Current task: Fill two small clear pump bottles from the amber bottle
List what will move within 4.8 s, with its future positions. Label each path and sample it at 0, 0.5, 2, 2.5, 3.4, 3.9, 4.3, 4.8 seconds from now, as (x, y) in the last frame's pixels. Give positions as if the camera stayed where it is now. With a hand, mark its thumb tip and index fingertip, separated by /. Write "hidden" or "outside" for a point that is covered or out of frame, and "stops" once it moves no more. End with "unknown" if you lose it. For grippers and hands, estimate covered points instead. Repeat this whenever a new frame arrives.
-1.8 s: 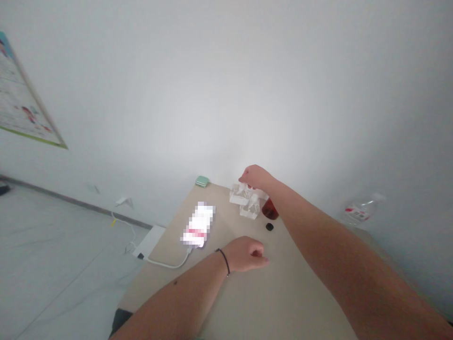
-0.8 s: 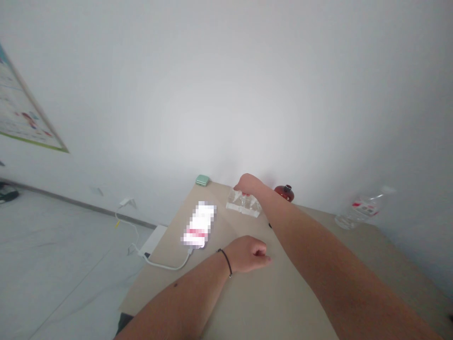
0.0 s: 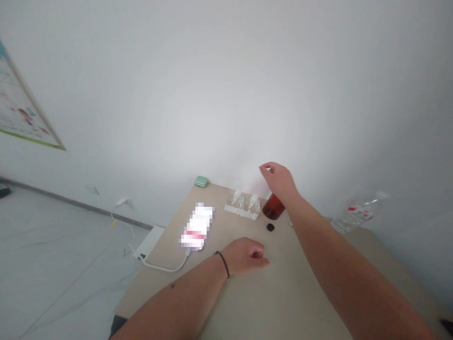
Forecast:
amber bottle with white label: (273, 208) (279, 205) (269, 241) (270, 243) (272, 236) (272, 242) (270, 233) (270, 238)
left hand: (267, 263)/(253, 262) (267, 259)/(253, 260) (264, 260)/(260, 225) (261, 257)/(263, 227) (262, 248)/(257, 217) (263, 243)/(256, 230) (263, 244)/(249, 212) (263, 240)/(254, 223)
right hand: (262, 169)/(260, 170) (273, 199)/(297, 188) (295, 235)/(290, 234) (297, 239)/(288, 236) (295, 235)/(291, 235) (300, 242)/(293, 238) (291, 235)/(289, 235) (294, 238)/(291, 234)

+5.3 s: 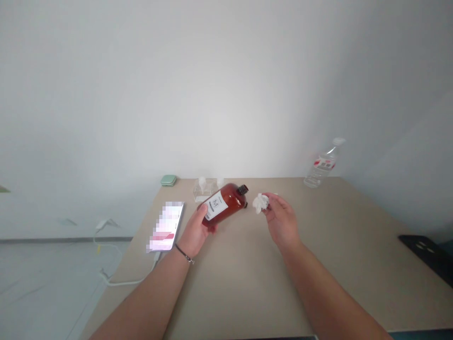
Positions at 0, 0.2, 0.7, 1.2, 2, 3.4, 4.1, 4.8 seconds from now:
amber bottle with white label: (224, 204) (229, 207) (233, 220) (237, 223) (232, 234) (232, 223) (230, 233) (218, 207)
crumpled white tissue: (260, 202) (246, 208) (247, 203) (251, 201) (249, 203) (249, 204) (246, 202) (208, 220)
left hand: (208, 204)/(215, 206) (225, 215)/(219, 211) (244, 244)/(232, 206) (243, 252)/(235, 212) (230, 253)/(241, 235) (225, 219)/(228, 206) (223, 224)/(234, 227) (210, 204)/(223, 212)
right hand: (268, 196)/(260, 196) (250, 208)/(245, 206) (250, 212)/(243, 210) (256, 207)/(249, 199) (254, 206)/(251, 204) (252, 206)/(247, 204) (250, 205)/(246, 205) (212, 263)/(200, 232)

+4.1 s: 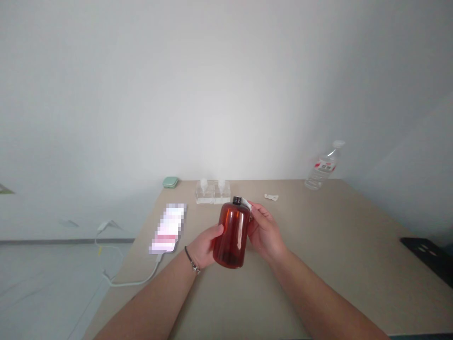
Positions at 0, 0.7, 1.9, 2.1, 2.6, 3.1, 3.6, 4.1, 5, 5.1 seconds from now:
amber bottle with white label: (231, 234) (219, 208) (210, 210) (222, 219) (215, 213) (210, 211) (206, 209) (205, 209) (211, 211) (217, 217)
crumpled white tissue: (247, 204) (210, 221) (217, 222) (225, 205) (222, 208) (218, 213) (218, 211) (220, 211) (224, 206) (225, 204)
left hand: (225, 225)/(236, 228) (212, 205)/(224, 214) (208, 207)/(218, 207) (221, 213)/(226, 208) (214, 210)/(219, 202) (211, 209)/(216, 204) (204, 205)/(208, 201) (202, 205)/(208, 202) (214, 209)/(210, 199) (224, 217)/(216, 200)
right hand: (252, 207)/(248, 207) (214, 264)/(202, 233) (225, 267)/(214, 226) (227, 238)/(220, 209) (225, 241)/(218, 209) (223, 246)/(213, 215) (220, 246)/(215, 212) (224, 236)/(218, 207) (225, 233)/(220, 205) (228, 227)/(224, 201)

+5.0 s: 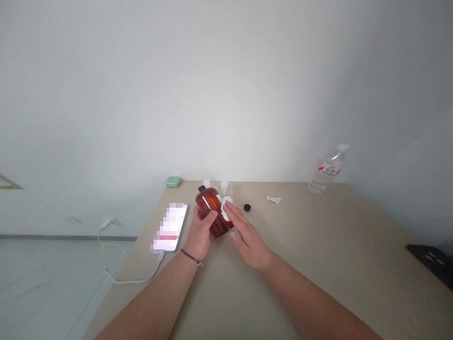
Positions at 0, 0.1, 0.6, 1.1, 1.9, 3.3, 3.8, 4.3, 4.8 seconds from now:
amber bottle with white label: (214, 212) (220, 219) (214, 210) (224, 224) (204, 209) hidden (221, 220) (223, 226) (223, 226)
black bottle cap: (247, 208) (247, 208) (247, 208) (247, 208) (247, 208) (247, 208) (247, 208) (247, 208) (251, 193)
crumpled white tissue: (226, 208) (228, 206) (221, 209) (231, 206) (234, 212) (232, 210) (292, 231) (280, 254) (280, 254)
left hand: (217, 210)/(213, 200) (226, 218)/(219, 201) (209, 206)/(213, 198) (229, 222)/(228, 208) (204, 207)/(203, 197) unknown
right hand: (228, 234)/(223, 206) (231, 229)/(227, 203) (232, 234)/(226, 207) (237, 226)/(230, 203) (237, 221)/(226, 203) (260, 203)/(238, 206) (307, 215)/(300, 219) (254, 209)/(255, 203) (244, 194)/(246, 197)

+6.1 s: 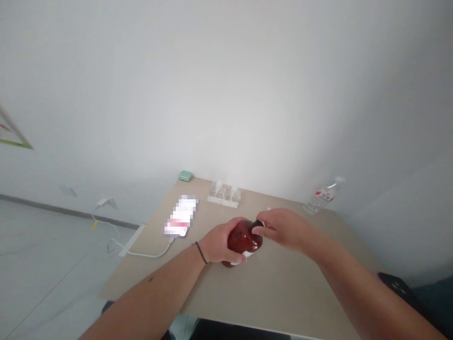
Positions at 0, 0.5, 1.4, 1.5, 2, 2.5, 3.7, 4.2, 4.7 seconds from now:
amber bottle with white label: (243, 241) (244, 239) (244, 237) (245, 238) (247, 246) (242, 228) (252, 195) stops
black bottle cap: (257, 225) (254, 223) (256, 224) (257, 226) (262, 234) (255, 216) (257, 182) stops
left hand: (246, 263)/(249, 223) (247, 262)/(249, 221) (249, 259)/(249, 219) (249, 261)/(250, 220) (251, 271)/(255, 226) (248, 244)/(243, 212) (224, 203)/(212, 185) (221, 200)/(213, 184) (222, 199)/(211, 186)
right hand: (254, 229)/(260, 231) (253, 218)/(261, 231) (260, 220)/(256, 220) (259, 227)/(254, 223) (248, 234)/(260, 232) (248, 213)/(254, 222) (245, 202)/(256, 191) stops

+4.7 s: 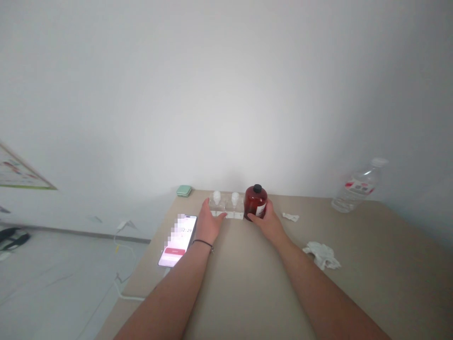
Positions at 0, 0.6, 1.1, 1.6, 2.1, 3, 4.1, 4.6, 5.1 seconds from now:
left hand: (224, 212)/(209, 198) (224, 212)/(209, 197) (225, 214)/(207, 195) (228, 251)/(231, 228) (172, 278)/(169, 250) (175, 278)/(171, 253) stops
right hand: (249, 214)/(261, 196) (249, 213)/(261, 195) (253, 207)/(267, 191) (271, 209)/(274, 200) (271, 214)/(270, 207) (261, 228)/(262, 233) stops

